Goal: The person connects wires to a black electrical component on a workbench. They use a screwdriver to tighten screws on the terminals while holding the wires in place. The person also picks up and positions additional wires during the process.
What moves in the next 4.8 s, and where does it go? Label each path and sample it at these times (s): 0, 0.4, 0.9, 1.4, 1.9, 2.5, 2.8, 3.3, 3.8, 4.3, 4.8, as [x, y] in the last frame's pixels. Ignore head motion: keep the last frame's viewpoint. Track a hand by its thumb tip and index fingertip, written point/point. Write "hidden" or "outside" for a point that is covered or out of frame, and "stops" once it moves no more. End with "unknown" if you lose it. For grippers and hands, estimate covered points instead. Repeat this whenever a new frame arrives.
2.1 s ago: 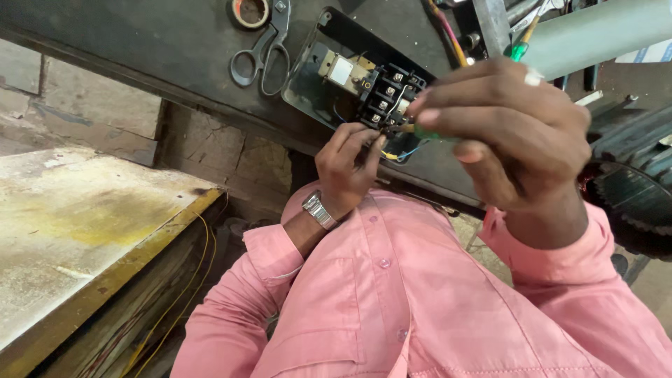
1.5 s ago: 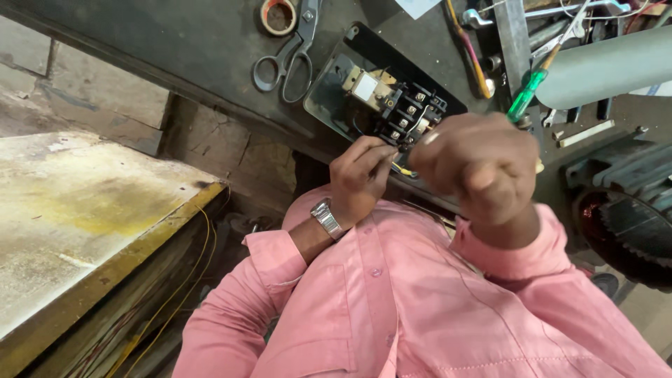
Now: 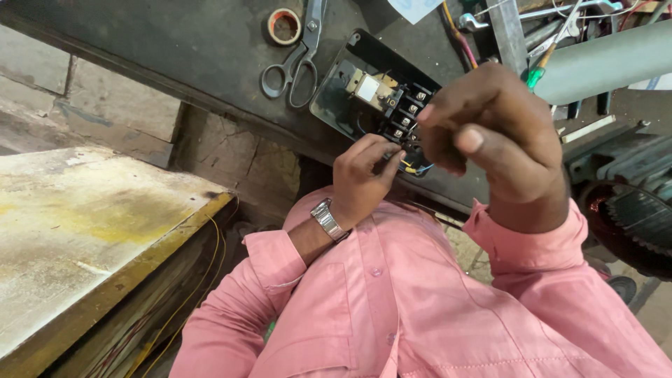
black electrical starter box: [383, 99] [383, 99] [383, 99] [383, 99] [383, 99] [383, 99] [383, 99] [383, 99] [383, 99] [383, 99] [404, 94]
green-handled screwdriver: hidden [424, 143] [451, 156] [425, 155] [430, 147] [442, 163] [450, 172] [435, 151] [561, 168] [469, 166] [462, 163]
left hand: [402, 152]/[395, 148] [403, 150]/[394, 149] [403, 152]/[393, 151] [405, 157]/[395, 157] [403, 159]/[398, 149] [403, 162]/[414, 143] [401, 163]/[397, 155] [402, 159]/[388, 165] [404, 156]/[390, 155] [405, 149]/[393, 146] [373, 62]/[378, 40]
right hand: [478, 129]/[446, 121] [499, 130]/[466, 126] [471, 175]/[460, 169] [537, 184]/[488, 199] [520, 150]/[495, 173] [485, 134]/[468, 159] [418, 188]/[414, 194] [528, 137]/[495, 152] [613, 148]/[585, 150] [448, 159]/[449, 140] [444, 147]/[457, 151]

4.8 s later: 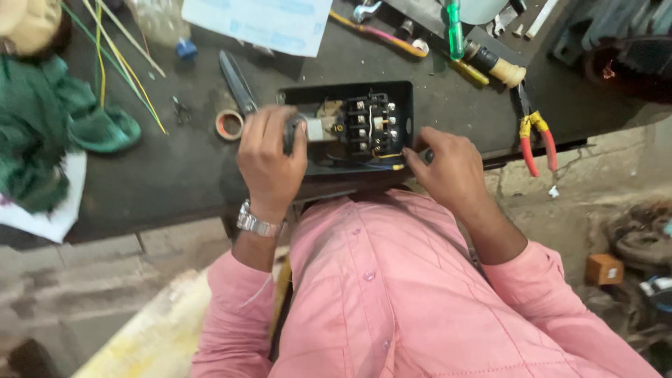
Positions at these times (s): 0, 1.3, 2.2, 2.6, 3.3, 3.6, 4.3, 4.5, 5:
black electrical starter box: [346, 128] [383, 128] [392, 131] [389, 129] [389, 130] [388, 132] stops
green-handled screwdriver: [427, 156] [461, 113] [422, 98] [417, 102] [462, 115] [459, 111] [467, 110] [459, 111] [438, 98]
left hand: [300, 125]/[292, 112] [343, 110]/[337, 111] [363, 78]/[364, 77] [365, 76]/[368, 73] [368, 75]/[369, 70] [369, 72]/[373, 68] [360, 74]/[370, 71] [363, 78]/[364, 74] [364, 79]/[364, 75]
right hand: [405, 151]/[419, 148] [406, 92]/[391, 67] [416, 104]/[388, 69] [413, 104]/[386, 73] [414, 102]/[388, 72] [410, 100]/[395, 75] [407, 103]/[385, 81] [400, 101]/[384, 85] [400, 97]/[383, 77]

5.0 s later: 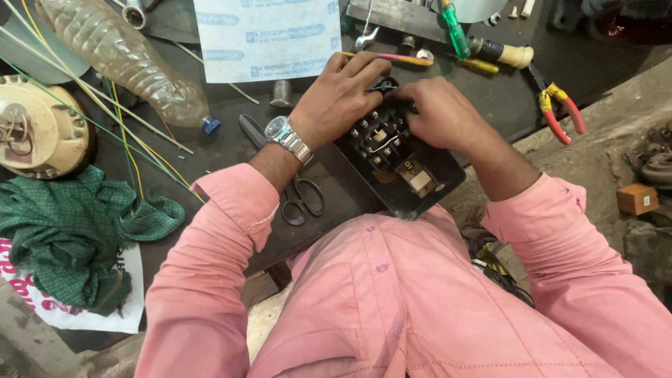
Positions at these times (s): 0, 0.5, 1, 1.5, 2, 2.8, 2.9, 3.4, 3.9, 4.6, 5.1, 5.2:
green-handled screwdriver: [449, 107] [423, 100] [452, 103] [450, 97] [462, 86] [461, 85] [461, 84] [467, 83] [468, 78] [482, 88] [438, 105] [462, 103]
left hand: [369, 106]/[368, 101] [366, 105]/[361, 103] [367, 105]/[361, 106] [370, 102]/[367, 98] [362, 108]/[359, 110] [362, 109]/[365, 104] [362, 110]/[366, 103] [360, 108]/[370, 102] [359, 111]/[374, 101] [351, 115]/[376, 103] stops
right hand: [409, 114]/[387, 98] [407, 103]/[393, 90] [394, 96]/[390, 89] [389, 92]/[388, 85] [405, 100]/[387, 91] [397, 96]/[387, 86] [396, 94]/[387, 86] [396, 93]/[387, 85] [402, 99]/[389, 89] [419, 106]/[397, 93] [419, 100]/[401, 87] [438, 96]/[424, 82]

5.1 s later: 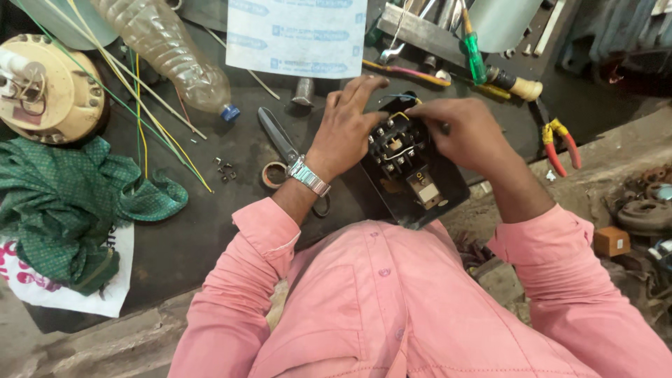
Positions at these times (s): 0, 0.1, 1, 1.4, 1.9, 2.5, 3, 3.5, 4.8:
black electrical starter box: [412, 160] [414, 160] [450, 164] [425, 183] stops
green-handled screwdriver: [446, 127] [470, 126] [562, 129] [617, 131] [628, 129] [570, 272] outside hidden outside
long yellow wires: hidden hidden hidden hidden hidden outside outside outside [386, 365]
left hand: [368, 127]/[387, 118] [366, 128]/[385, 121] [401, 183]/[400, 178] [381, 214]/[371, 199] [376, 211]/[372, 205] [394, 334]/[378, 333] outside outside [397, 355]/[394, 346]
right hand: [429, 121]/[413, 108] [448, 119]/[436, 105] [453, 127]/[443, 113] [584, 103]/[564, 100] outside/[665, 81] [476, 186]/[468, 178] outside outside outside

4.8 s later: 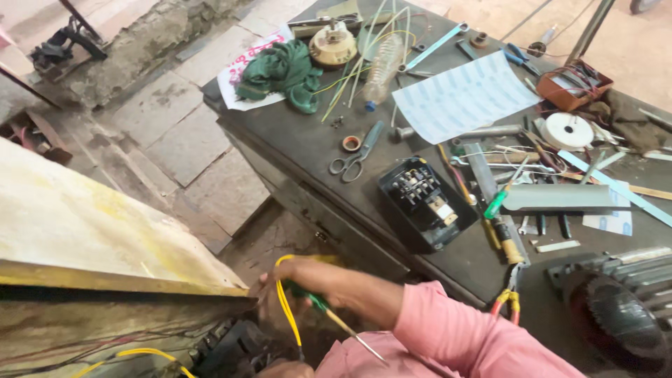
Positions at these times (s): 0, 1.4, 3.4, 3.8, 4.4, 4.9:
long yellow wires: [286, 299] [252, 314] [284, 323] [323, 312] [324, 272] [359, 266]
left hand: [283, 330]/[284, 330] [220, 301]/[235, 290] [310, 306]/[311, 302] [297, 300]/[310, 304] [311, 255]/[323, 270] [367, 256]/[369, 266]
right hand: [268, 278]/[261, 295] [353, 346]/[349, 339] [302, 310]/[295, 303] [324, 303]/[315, 292] [371, 270]/[364, 256] [379, 252]/[376, 234]

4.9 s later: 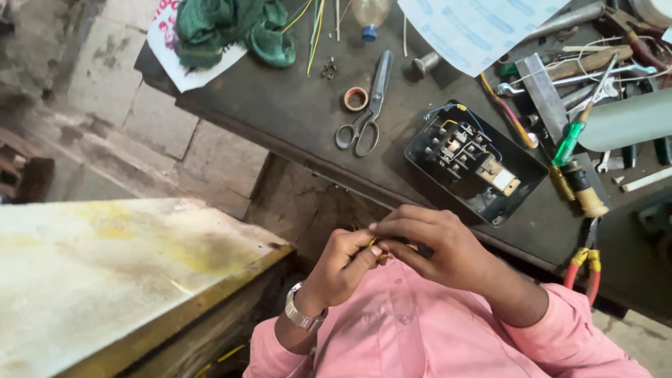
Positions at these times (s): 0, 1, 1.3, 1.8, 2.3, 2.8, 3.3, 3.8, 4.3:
green-handled screwdriver: hidden [393, 178] [494, 190] [543, 205] [415, 146] [337, 143] [428, 152] [538, 163] [535, 175]
long yellow wires: [373, 246] [320, 147] [326, 102] [354, 71] [355, 104] [278, 140] [296, 110] [413, 103] [424, 123]
left hand: [377, 246]/[381, 255] [327, 157]/[323, 152] [336, 87]/[336, 88] [370, 74]/[372, 65] [356, 114]/[358, 102] [257, 177]/[252, 165] [315, 116]/[313, 109] [423, 113]/[434, 101] [423, 123]/[434, 117]
right hand: [389, 246]/[381, 228] [364, 165]/[363, 164] [527, 174]/[514, 177] [514, 170]/[514, 164] [384, 131]/[391, 118] [299, 159]/[299, 162] [363, 135]/[356, 104] [572, 149]/[556, 148] [571, 165]/[553, 167]

